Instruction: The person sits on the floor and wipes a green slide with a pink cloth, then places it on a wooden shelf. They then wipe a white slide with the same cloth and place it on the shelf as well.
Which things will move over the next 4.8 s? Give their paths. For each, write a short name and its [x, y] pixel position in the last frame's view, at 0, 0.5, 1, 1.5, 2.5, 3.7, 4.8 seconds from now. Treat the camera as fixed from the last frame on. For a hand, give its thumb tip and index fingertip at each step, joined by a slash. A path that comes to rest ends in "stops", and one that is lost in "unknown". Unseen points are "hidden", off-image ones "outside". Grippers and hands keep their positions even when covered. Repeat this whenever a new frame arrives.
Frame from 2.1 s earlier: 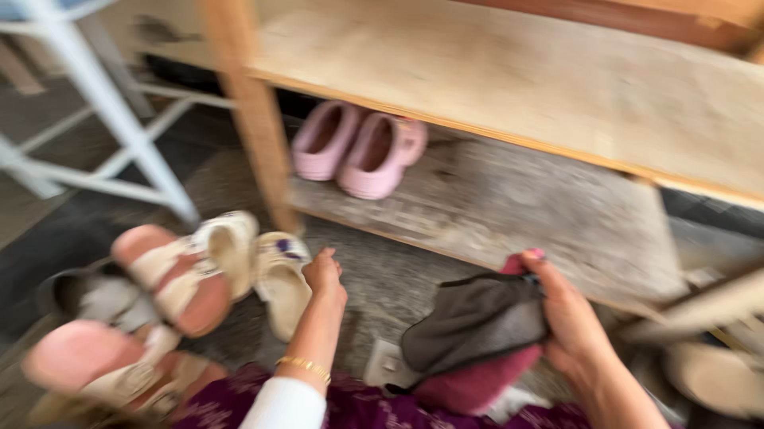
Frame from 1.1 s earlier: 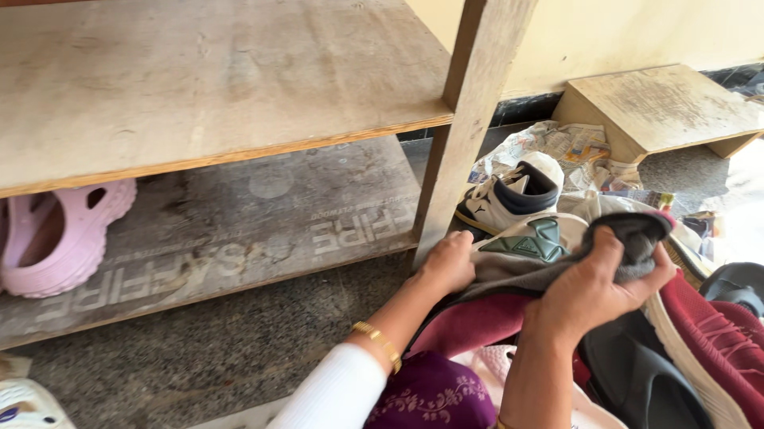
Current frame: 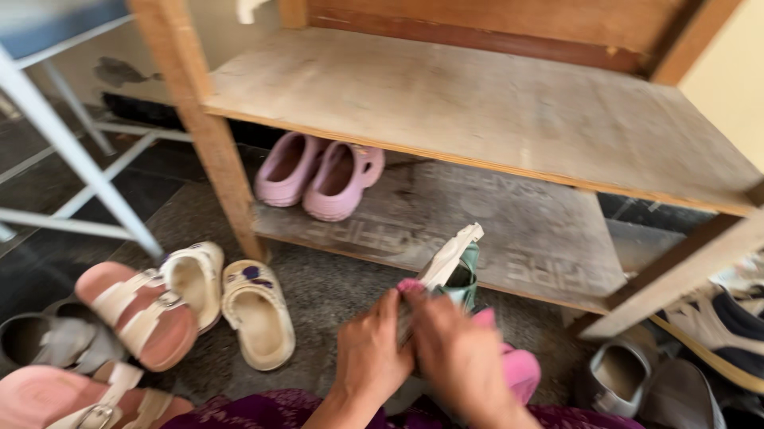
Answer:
green-strapped slide with cream sole: [446, 272] [380, 281] [354, 255] [358, 263] [327, 251] [368, 276] [344, 260]
pink and gray cloth: [507, 363] [431, 307] [413, 341] [407, 339] [376, 332] [409, 318] [398, 333]
left hand: [407, 330]/[398, 298] [357, 322]/[339, 290] [342, 302]/[320, 281] [339, 289]/[330, 284] [299, 273]/[300, 261] [325, 290]/[339, 281] [323, 287]/[308, 268]
right hand: [418, 320]/[412, 291] [427, 234]/[428, 214] [413, 247]/[412, 228] [387, 255]/[401, 230] [378, 268]/[387, 241] [405, 252]/[410, 231] [384, 268]/[393, 266]

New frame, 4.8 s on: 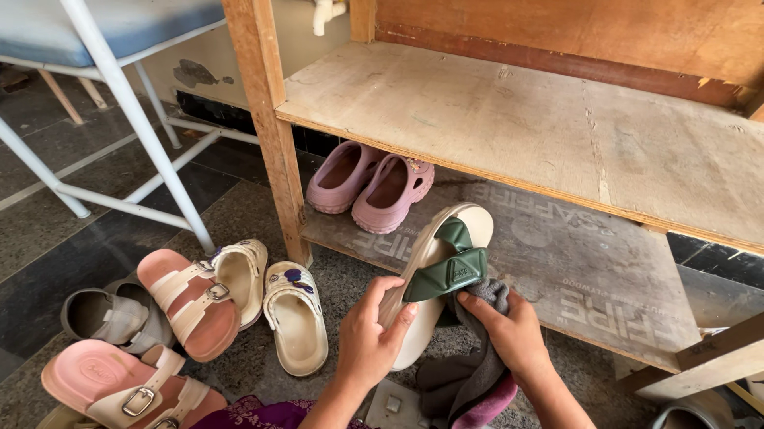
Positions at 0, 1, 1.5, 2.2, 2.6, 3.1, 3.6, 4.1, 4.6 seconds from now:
green-strapped slide with cream sole: [437, 279] [423, 291] [403, 295] [401, 272] [422, 286] [412, 312] [402, 332] [408, 323] [393, 318]
pink and gray cloth: [472, 363] [458, 369] [446, 352] [432, 347] [431, 377] [450, 384] [452, 384] [464, 373] [403, 319]
left hand: [415, 301]/[400, 280] [435, 310]/[410, 286] [432, 319]/[415, 294] [410, 326]/[420, 284] [384, 282]/[411, 292] [393, 293]/[415, 305] [402, 292]/[400, 305] [398, 287]/[401, 302] [362, 292]/[365, 298]
right hand: [467, 295]/[473, 295] [443, 320]/[457, 292] [459, 297]/[454, 275] [428, 321]/[434, 279] [425, 333]/[412, 310] [427, 331]/[417, 315] [438, 317]/[438, 295] [466, 300]/[450, 286] [401, 345]/[398, 321]

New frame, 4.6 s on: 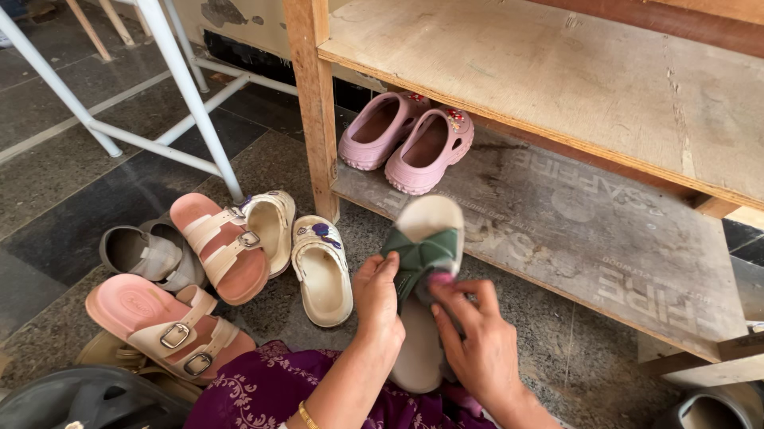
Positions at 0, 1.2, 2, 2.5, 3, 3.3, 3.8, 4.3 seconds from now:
green-strapped slide with cream sole: [423, 284] [436, 267] [468, 282] [459, 264] [475, 254] [441, 240] [490, 282] [463, 265]
pink and gray cloth: [439, 286] [470, 374] [494, 339] [454, 335] [506, 337] [527, 352] [534, 336] [487, 357]
left hand: [393, 255]/[395, 261] [432, 252]/[382, 238] [463, 324]/[452, 261] [451, 293]/[454, 264] [436, 254]/[477, 273] [410, 237]/[450, 246] [469, 283]/[501, 292] [464, 288]/[457, 263]
right hand: [435, 312]/[433, 287] [452, 292]/[449, 269] [528, 257]/[508, 235] [468, 295]/[459, 271] [520, 266]/[500, 247] [449, 324]/[431, 298] [564, 244]/[556, 226] [498, 284]/[472, 269]

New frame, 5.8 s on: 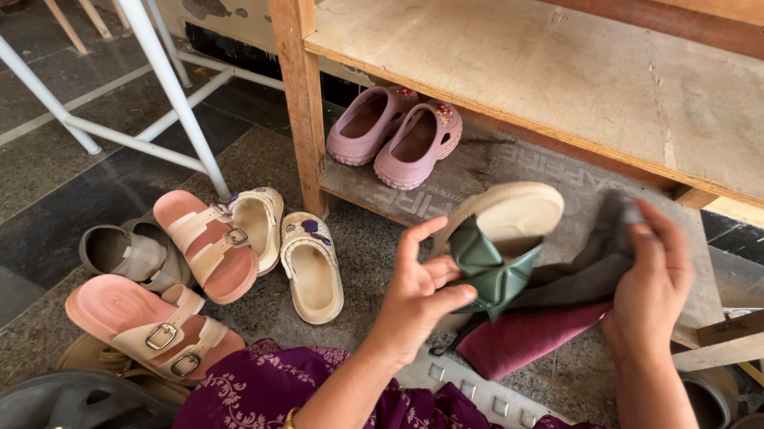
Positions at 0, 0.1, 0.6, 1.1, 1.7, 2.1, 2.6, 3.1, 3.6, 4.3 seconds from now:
green-strapped slide with cream sole: [492, 256] [480, 248] [445, 236] [441, 237] [437, 265] [441, 271] [455, 277] [436, 227] [450, 252] [422, 283]
pink and gray cloth: [555, 304] [533, 298] [454, 339] [456, 357] [456, 347] [462, 327] [504, 317] [451, 364] [466, 334] [484, 353]
left hand: [475, 297]/[448, 222] [463, 291]/[448, 225] [381, 235]/[405, 219] [374, 239]/[392, 233] [411, 260]/[398, 245] [443, 270]/[441, 259] [412, 251]/[411, 231] [379, 231]/[380, 217] [421, 255]/[399, 232] [444, 273]/[432, 247]
right hand: [638, 224]/[629, 204] [571, 244]/[564, 216] [460, 289]/[430, 264] [443, 299]/[434, 276] [448, 286]/[463, 266] [467, 271]/[474, 244] [520, 245]/[526, 225] [430, 305]/[433, 282] [514, 261]/[508, 241] [500, 269]/[499, 249]

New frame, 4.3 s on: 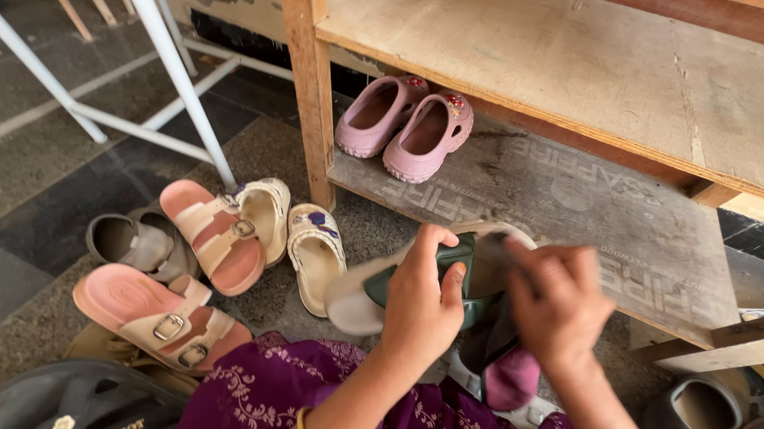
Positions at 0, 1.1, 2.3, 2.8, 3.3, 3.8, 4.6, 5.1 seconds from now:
green-strapped slide with cream sole: [436, 276] [427, 292] [448, 264] [419, 274] [403, 249] [397, 241] [398, 244] [425, 229]
pink and gray cloth: [499, 348] [488, 363] [490, 344] [476, 383] [477, 390] [472, 369] [480, 379] [481, 364]
left hand: [459, 267]/[447, 240] [389, 217]/[406, 231] [452, 254]/[431, 222] [416, 245]/[407, 229] [384, 216]/[393, 220] [383, 230]/[368, 224] [360, 221]/[345, 215] [414, 217]/[379, 198]
right hand: [516, 264]/[516, 243] [470, 291]/[458, 260] [485, 266]/[493, 248] [439, 312]/[411, 290] [443, 345]/[416, 326] [455, 326]/[435, 303] [462, 298]/[448, 262] [471, 287]/[456, 287]

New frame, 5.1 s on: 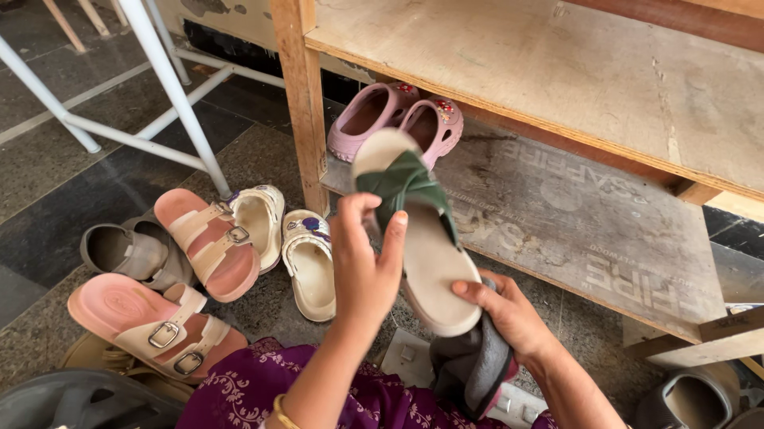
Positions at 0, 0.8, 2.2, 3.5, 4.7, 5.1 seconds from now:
green-strapped slide with cream sole: [417, 231] [432, 229] [473, 259] [425, 230] [456, 241] [455, 247]
pink and gray cloth: [473, 363] [458, 344] [501, 346] [441, 350] [477, 370] [482, 348]
left hand: [405, 220]/[371, 201] [424, 244]/[403, 236] [456, 271]/[462, 255] [393, 228]/[398, 222] [417, 238]/[442, 244] [422, 247]/[441, 258]
right hand: [463, 287]/[448, 288] [460, 276]/[453, 250] [472, 277]/[477, 260] [418, 317]/[412, 287] [461, 290]/[459, 270] [471, 276]/[468, 267]

